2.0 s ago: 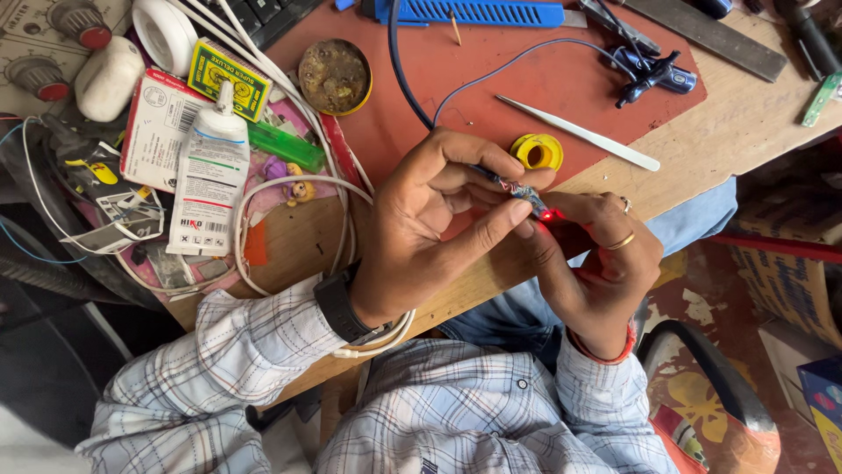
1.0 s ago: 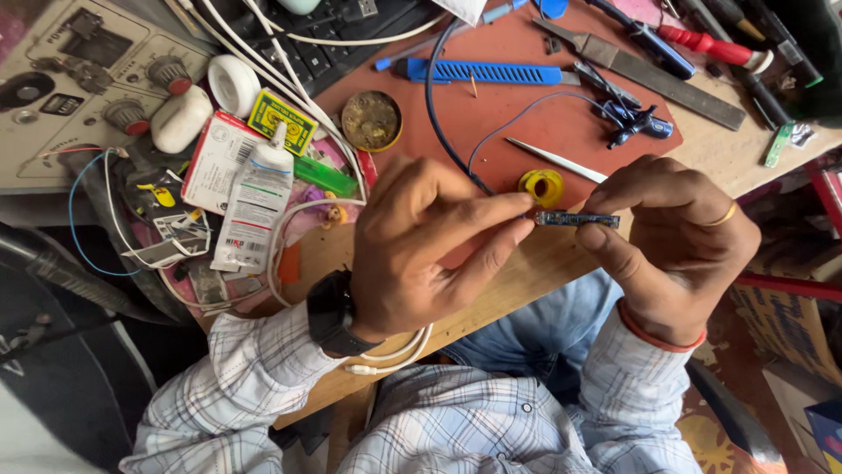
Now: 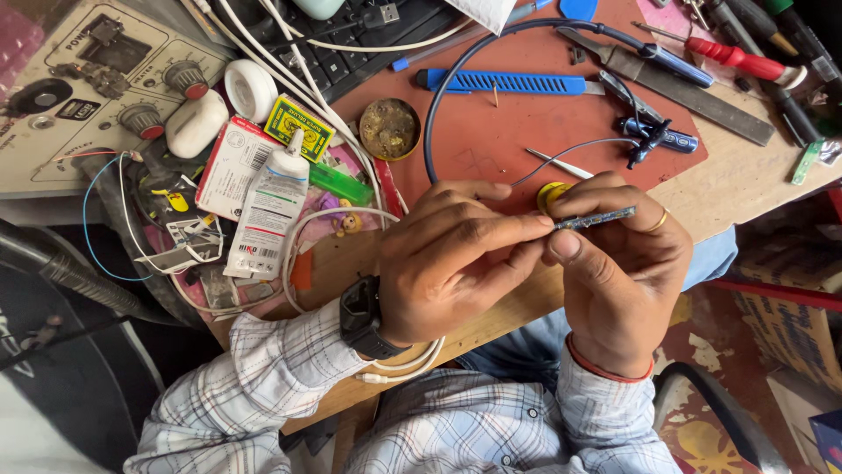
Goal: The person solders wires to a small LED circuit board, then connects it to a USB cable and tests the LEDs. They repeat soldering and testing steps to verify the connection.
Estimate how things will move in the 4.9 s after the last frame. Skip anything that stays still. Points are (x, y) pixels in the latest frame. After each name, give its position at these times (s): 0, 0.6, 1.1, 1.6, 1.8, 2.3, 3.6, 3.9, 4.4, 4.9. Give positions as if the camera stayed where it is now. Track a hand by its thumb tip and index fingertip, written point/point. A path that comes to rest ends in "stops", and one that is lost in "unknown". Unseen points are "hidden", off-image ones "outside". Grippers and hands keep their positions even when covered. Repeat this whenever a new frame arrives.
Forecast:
small LED circuit board with dark blue lead: (592, 219) (588, 231) (586, 231) (589, 228) (588, 226) (586, 224) (580, 223) (582, 244) (568, 241) (578, 244)
left hand: (538, 239)/(542, 215) (538, 241)/(537, 229) (539, 245)/(538, 229) (538, 244)/(537, 229) (540, 243)/(540, 227) (540, 244)/(538, 228) (535, 242)/(535, 224) (550, 256)/(549, 225) (551, 245)/(553, 231) (551, 246)/(570, 228)
right hand: (559, 237)/(568, 218) (555, 246)/(561, 227) (555, 247)/(560, 228) (558, 248)/(560, 229) (559, 247)/(561, 228) (559, 248)/(558, 226) (551, 245)/(552, 225) (589, 257)/(600, 219) (645, 169)/(666, 138) (425, 159)/(385, 129)

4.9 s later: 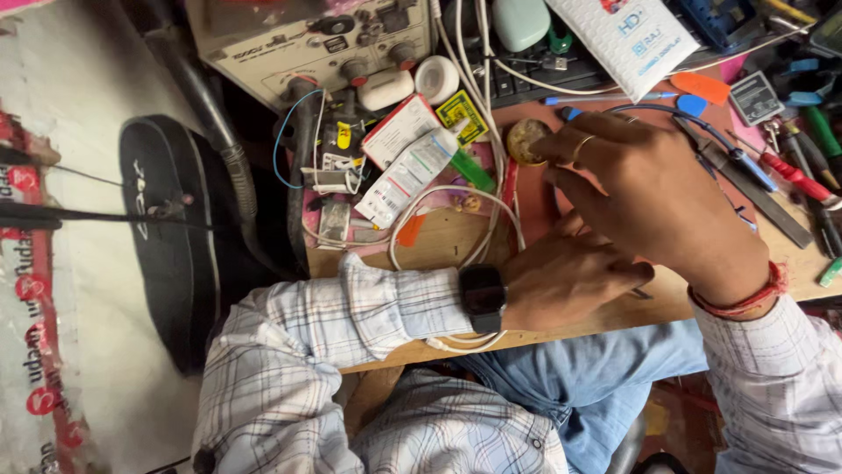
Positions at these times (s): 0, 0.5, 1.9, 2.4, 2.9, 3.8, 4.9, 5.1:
small LED circuit board with dark blue lead: (641, 294) hidden hidden (624, 264) stops
white USB cable: (410, 208) (416, 194) (494, 124) (490, 126) (480, 126) (473, 121) stops
left hand: (616, 289)/(636, 279) (618, 283)/(646, 267) (601, 262)/(614, 251) (595, 263)/(628, 236) (593, 266)/(635, 231) (604, 266)/(640, 241) (611, 270)/(626, 246) (600, 272)/(624, 250)
right hand: (558, 180)/(537, 147) (483, 166)/(495, 155) (654, 259)/(670, 242) (637, 264)/(653, 245) (638, 268)/(656, 249) (645, 264)/(654, 245) (643, 262)/(650, 244) (651, 264)/(658, 239)

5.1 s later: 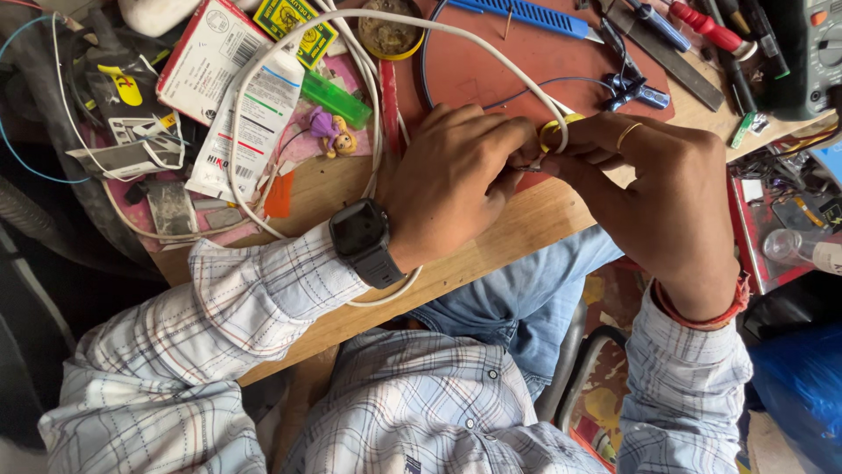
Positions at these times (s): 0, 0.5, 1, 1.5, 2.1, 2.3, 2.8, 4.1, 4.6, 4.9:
small LED circuit board with dark blue lead: (530, 169) (529, 169) (532, 169) (541, 175) (545, 175) (547, 180) (541, 185) (555, 185) (568, 193) (573, 198)
white USB cable: (320, 20) (321, 17) (320, 18) (297, 27) (259, 14) stops
left hand: (508, 178)/(527, 148) (522, 182)/(525, 153) (518, 170)/(522, 157) (521, 163)/(526, 152) (525, 176)/(530, 155) (522, 183)/(531, 160) (525, 193)/(547, 151) (523, 187)/(557, 151) (529, 191)/(573, 154) (537, 197)/(574, 166)
right hand: (555, 158)/(559, 127) (555, 157)/(561, 134) (550, 157)/(575, 145) (587, 104)/(610, 111) (634, 152)/(642, 147) (575, 193)/(592, 175) (556, 193)/(572, 181) (570, 188)/(588, 183) (595, 199)/(606, 200) (579, 208)/(593, 202)

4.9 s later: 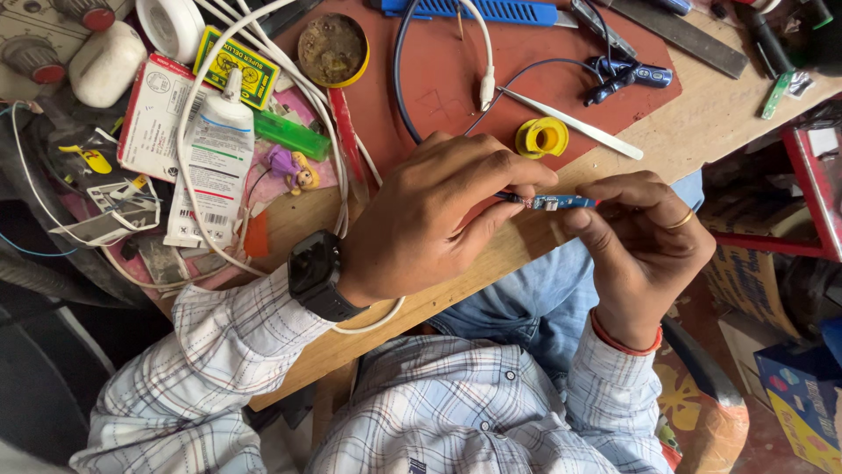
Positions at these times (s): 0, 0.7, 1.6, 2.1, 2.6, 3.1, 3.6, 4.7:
left hand: (516, 208)/(547, 175) (529, 226)/(545, 169) (513, 224)/(526, 194) (514, 223)/(508, 207) (514, 236)/(503, 210) (522, 221)/(517, 195) (521, 220)/(517, 191) (472, 148)/(504, 127)
right hand: (576, 208)/(594, 199) (589, 205)/(595, 204) (593, 204)/(596, 206) (595, 202)/(596, 206) (594, 199)/(596, 204) (609, 195)/(606, 200) (612, 195)/(607, 202) (593, 224)/(603, 226)

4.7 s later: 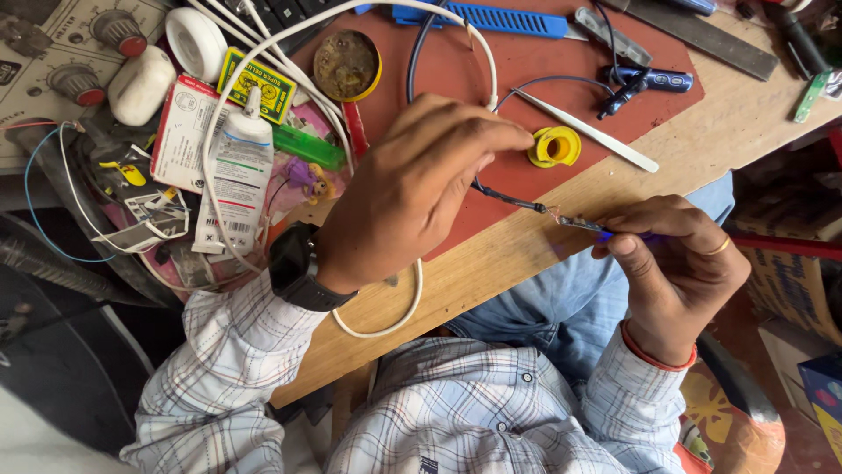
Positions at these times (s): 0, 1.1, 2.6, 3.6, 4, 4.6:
small LED circuit board with dark blue lead: (581, 225) (567, 212) stops
left hand: (484, 159)/(517, 138) (467, 125)/(471, 74) (539, 237)/(556, 203) (534, 221)/(543, 196) stops
right hand: (612, 233)/(624, 234) (590, 227)/(606, 219) (607, 209)/(609, 209) (597, 217)/(599, 209) (602, 212)/(601, 214) (609, 216)/(601, 222)

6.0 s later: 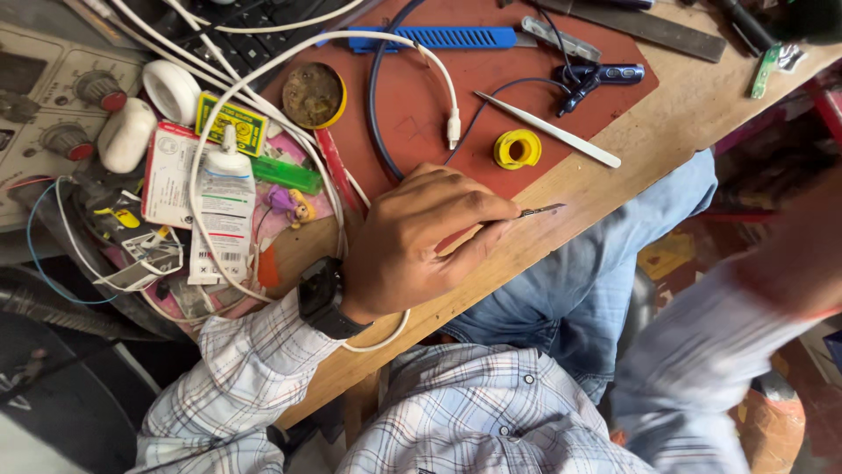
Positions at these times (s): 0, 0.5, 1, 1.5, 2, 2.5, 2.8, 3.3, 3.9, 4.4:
small LED circuit board with dark blue lead: (541, 209) (547, 216) (536, 232) (542, 230) (540, 227) (513, 182) stops
soldering iron with yellow and orange handle: hidden hidden outside (456, 32) (476, 25) (646, 173) (705, 225) (687, 232) stops
left hand: (501, 225)/(507, 210) (514, 233)/(515, 215) (531, 245)/(525, 227) (529, 235)/(539, 221) (524, 235)/(529, 223) (494, 199)/(490, 184) (487, 200)/(487, 184) (488, 204)/(485, 191) stops

